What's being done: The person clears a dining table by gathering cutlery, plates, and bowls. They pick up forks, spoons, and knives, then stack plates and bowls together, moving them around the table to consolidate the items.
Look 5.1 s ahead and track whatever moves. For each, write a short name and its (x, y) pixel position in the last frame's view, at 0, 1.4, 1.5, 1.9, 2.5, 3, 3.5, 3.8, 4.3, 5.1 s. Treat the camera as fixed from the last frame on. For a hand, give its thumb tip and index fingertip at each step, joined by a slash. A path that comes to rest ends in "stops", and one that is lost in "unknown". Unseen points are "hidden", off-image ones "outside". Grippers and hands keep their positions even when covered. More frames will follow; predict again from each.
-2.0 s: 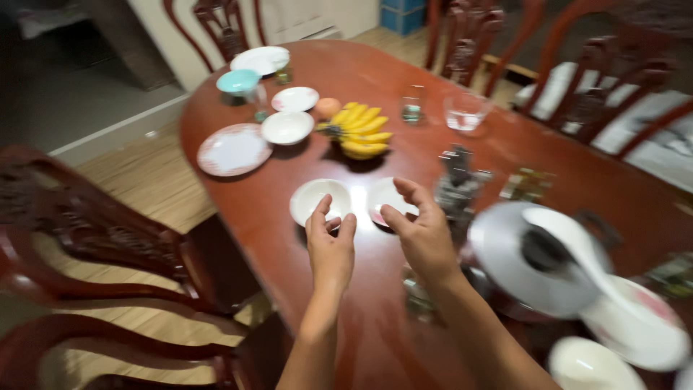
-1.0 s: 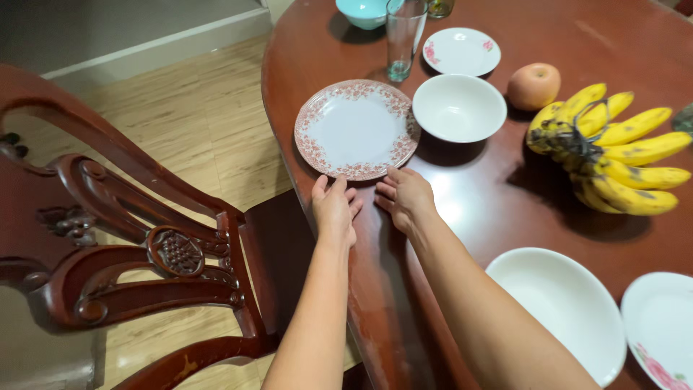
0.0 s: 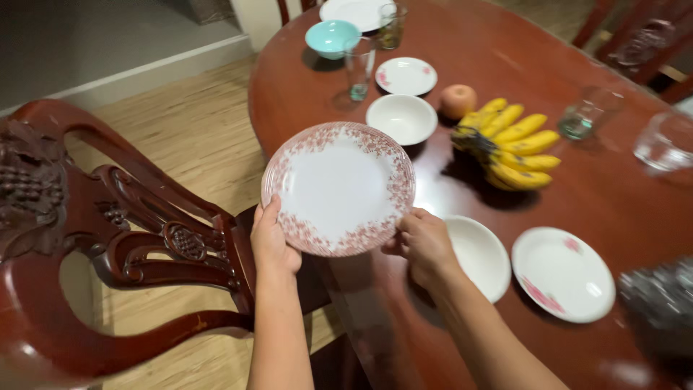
large plate with red patterned rim: (338, 188) hidden outside outside outside outside stops
left hand: (276, 196)/(279, 185) outside outside outside outside outside unknown

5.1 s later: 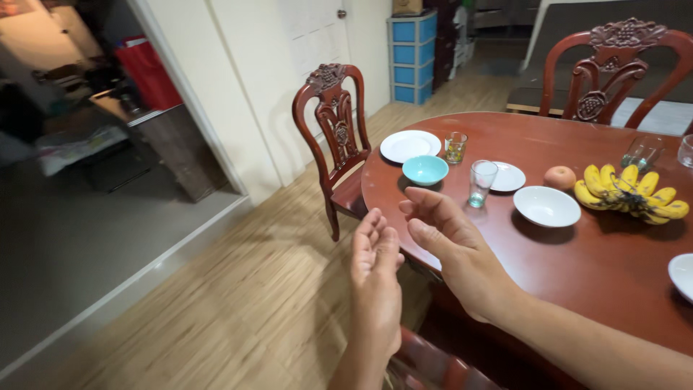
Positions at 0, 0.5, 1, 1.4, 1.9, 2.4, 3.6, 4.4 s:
large plain white plate: (410, 146) (410, 146) (410, 146) (410, 146) (410, 146) (411, 164) (423, 142) (445, 181)
turquoise bowl: (424, 170) (424, 170) (424, 170) (424, 170) (424, 170) (424, 170) hidden (440, 169)
left hand: (387, 231)/(382, 210) (329, 150)/(334, 143) (356, 116)/(362, 117) (377, 119)/(379, 120) (400, 136)/(398, 137) (402, 153)/(400, 152) (416, 147)/(424, 158) (414, 165)/(429, 162)
right hand: (417, 227)/(406, 197) (351, 144)/(356, 130) (384, 114)/(396, 110) (407, 125)/(419, 126) (426, 150)/(440, 156) (433, 166)/(445, 174) (440, 149)/(451, 154) (449, 199)/(469, 206)

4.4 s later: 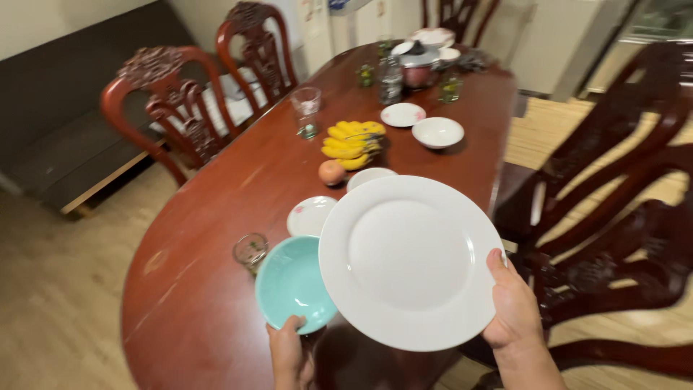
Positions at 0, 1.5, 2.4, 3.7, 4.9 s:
large plain white plate: (412, 262) outside outside outside (414, 49)
turquoise bowl: (298, 284) outside (652, 20) (496, 4) (428, 26)
left hand: (302, 318)/(288, 296) outside/(665, 97) (659, 3)/(640, 25) outside/(491, 6) (434, 23)/(424, 34)
right hand: (496, 250)/(473, 238) outside outside outside (420, 29)/(414, 38)

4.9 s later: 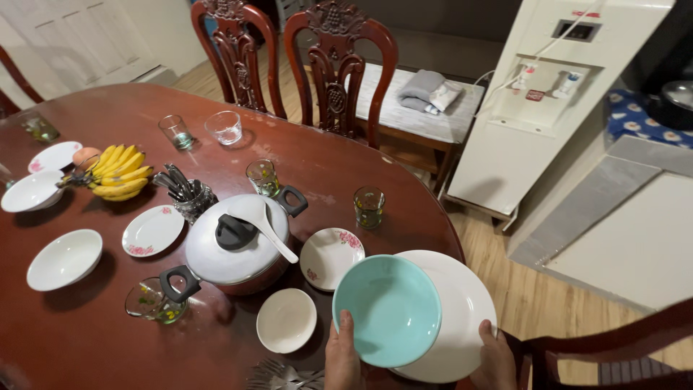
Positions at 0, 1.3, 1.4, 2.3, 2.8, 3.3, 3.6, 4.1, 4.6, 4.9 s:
large plain white plate: (444, 316) (424, 298) stops
turquoise bowl: (387, 310) (268, 345) (246, 353) (254, 341) (245, 346) (209, 381) hidden hidden hidden hidden
white bowl: (64, 259) (64, 259) (64, 259) (56, 262) (31, 291) (172, 346) (194, 349) (202, 350) (198, 344) (198, 344)
left hand: (344, 310)/(353, 299) (220, 361)/(238, 346) (191, 369)/(213, 353) (69, 277)/(61, 288) (23, 330)/(20, 319) (138, 379)/(149, 357) (160, 385)/(159, 356) (166, 380)/(164, 354) (100, 301)/(103, 295) (121, 259)/(114, 261)
right hand: (486, 320)/(477, 313) (303, 328)/(301, 309) (284, 334)/(282, 319) (270, 331)/(280, 320) (268, 338)/(282, 323) (231, 335)/(233, 331) (239, 354)/(236, 340) (239, 353)/(244, 338) (124, 256)/(136, 245) (156, 239)/(181, 229)

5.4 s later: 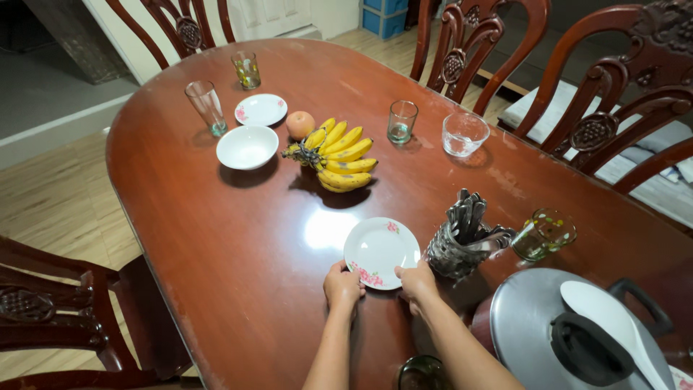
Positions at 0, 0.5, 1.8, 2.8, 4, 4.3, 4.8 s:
small plate with pink flowers: (381, 252) (381, 264) outside outside outside stops
left hand: (357, 272)/(350, 262) (349, 286)/(340, 273) outside outside outside unknown
right hand: (396, 269)/(402, 262) (416, 286)/(416, 269) outside outside/(666, 380) outside unknown

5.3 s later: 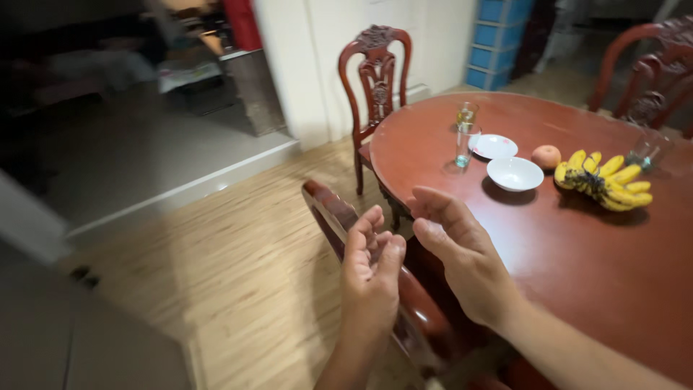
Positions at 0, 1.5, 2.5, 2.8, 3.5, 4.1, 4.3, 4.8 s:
white bowl: (514, 173) (514, 173) (562, 227) (560, 219) (545, 146) (410, 145) (368, 216) outside
small plate with pink flowers: (493, 146) (493, 146) (522, 180) (522, 178) (509, 97) (462, 114) (465, 149) outside
left hand: (398, 241)/(379, 213) (436, 123)/(445, 120) (503, 180)/(500, 184) (504, 181)/(502, 182) (486, 107)/(501, 104) (443, 120)/(474, 115) (444, 153)/(485, 148) (573, 341)/(677, 358)
right hand: (425, 224)/(415, 195) (469, 119)/(485, 119) (543, 230)/(547, 245) (540, 224)/(552, 234) (518, 162)/(538, 171) (392, 183)/(423, 197) (356, 270)/(390, 291) outside

